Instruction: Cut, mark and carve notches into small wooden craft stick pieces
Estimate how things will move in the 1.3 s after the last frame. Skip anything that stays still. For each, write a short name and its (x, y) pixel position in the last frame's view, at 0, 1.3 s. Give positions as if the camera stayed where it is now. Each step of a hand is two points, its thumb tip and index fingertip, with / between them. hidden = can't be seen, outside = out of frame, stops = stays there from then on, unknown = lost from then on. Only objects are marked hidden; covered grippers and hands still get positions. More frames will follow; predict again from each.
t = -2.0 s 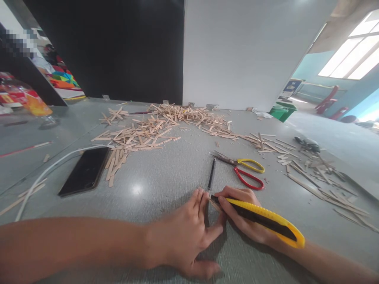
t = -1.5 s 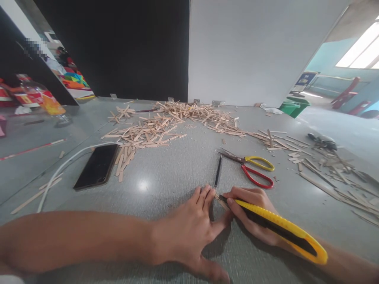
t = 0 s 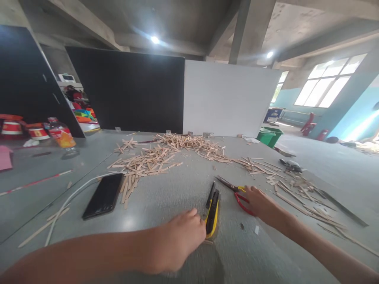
scissors with red and yellow handles: (238, 192) (225, 214)
left hand: (187, 247)/(196, 246) (212, 192)/(210, 217)
right hand: (250, 202)/(245, 201) (224, 238)/(199, 224)

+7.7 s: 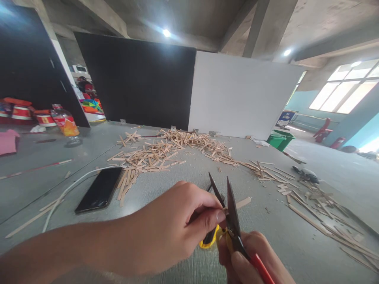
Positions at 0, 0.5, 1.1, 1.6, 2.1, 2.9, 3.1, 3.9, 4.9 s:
scissors with red and yellow handles: hidden hidden (236, 219) (249, 205) (265, 211) (242, 231) (240, 233) (244, 227) (244, 215)
small wooden craft stick: (237, 205) (237, 205) (219, 171) (223, 173) (232, 217) (224, 237) (222, 238) (223, 231) (222, 220)
left hand: (226, 214)/(218, 241) (226, 215)/(215, 242) (213, 182)/(202, 203) (217, 186)/(205, 207) (231, 230)/(219, 242) (214, 247)/(202, 261) (207, 248)/(200, 258) (212, 235)/(207, 250) (213, 226)/(210, 237)

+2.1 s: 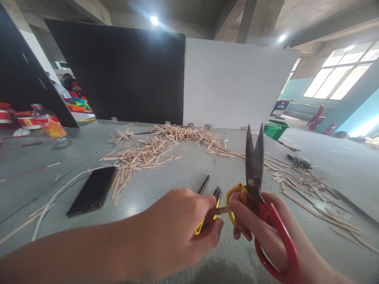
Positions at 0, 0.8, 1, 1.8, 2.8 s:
scissors with red and yellow handles: (256, 202) (234, 223) (233, 225) (236, 219) (236, 207)
small wooden craft stick: (223, 210) (215, 230) (214, 231) (215, 224) (215, 213)
left hand: (222, 223)/(210, 236) (206, 241)/(192, 257) (199, 242)/(190, 254) (205, 228)/(199, 244) (206, 220)/(203, 231)
right hand: (227, 198)/(234, 224) (216, 223)/(233, 240) (214, 225)/(234, 240) (215, 218)/(226, 232) (215, 206)/(220, 225)

